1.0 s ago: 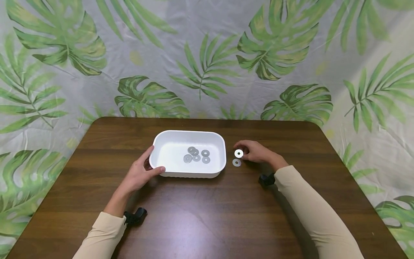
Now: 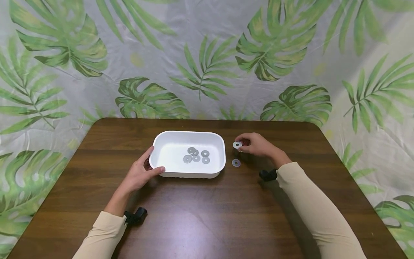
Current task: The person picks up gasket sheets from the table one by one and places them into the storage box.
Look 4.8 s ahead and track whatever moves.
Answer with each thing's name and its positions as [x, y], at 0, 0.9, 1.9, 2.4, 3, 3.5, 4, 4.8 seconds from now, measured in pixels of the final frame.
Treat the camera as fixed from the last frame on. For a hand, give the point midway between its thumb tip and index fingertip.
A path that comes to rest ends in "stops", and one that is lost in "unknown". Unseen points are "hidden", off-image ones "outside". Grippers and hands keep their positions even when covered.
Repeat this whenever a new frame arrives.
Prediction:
silver ring gasket: [237, 145] [210, 135] [184, 139] [177, 143] [176, 165] stops
right hand: [239, 146] [213, 136] [187, 140] [182, 144] [180, 138] [198, 139] [233, 149] [242, 159]

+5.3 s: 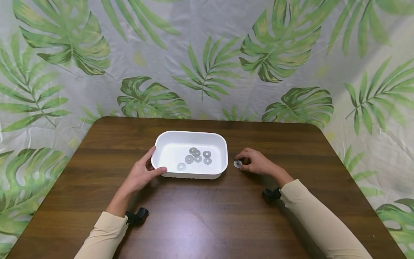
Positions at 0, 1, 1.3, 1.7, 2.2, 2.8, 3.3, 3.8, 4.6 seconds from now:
silver ring gasket: [238, 164] [238, 164] [239, 163] [239, 163] [239, 164] [240, 151] [234, 144] [213, 138] [187, 140]
right hand: [240, 163] [241, 163] [241, 162] [241, 163] [241, 164] [242, 152] [235, 144] [214, 140] [188, 141]

